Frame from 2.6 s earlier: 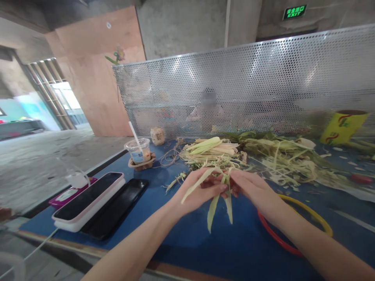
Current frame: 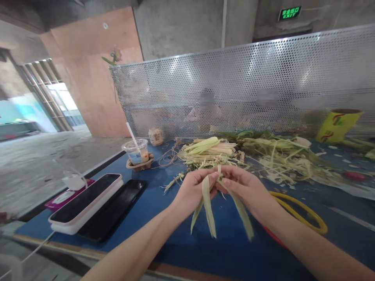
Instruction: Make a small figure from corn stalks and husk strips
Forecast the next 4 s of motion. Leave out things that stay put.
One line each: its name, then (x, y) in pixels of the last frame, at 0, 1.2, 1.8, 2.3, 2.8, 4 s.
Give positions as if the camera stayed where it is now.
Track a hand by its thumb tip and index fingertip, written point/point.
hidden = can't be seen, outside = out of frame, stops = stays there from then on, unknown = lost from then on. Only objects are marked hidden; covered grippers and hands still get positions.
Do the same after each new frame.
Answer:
left hand: (221, 171)/(224, 179) (223, 195)/(219, 167) (226, 188)/(223, 175) (219, 169)/(226, 169) (214, 166)/(221, 182) (223, 177)/(220, 186)
right hand: (220, 178)/(217, 173) (218, 182)/(220, 186) (228, 168)/(222, 168) (225, 171)/(220, 164) (224, 172)/(215, 162) (225, 185)/(227, 189)

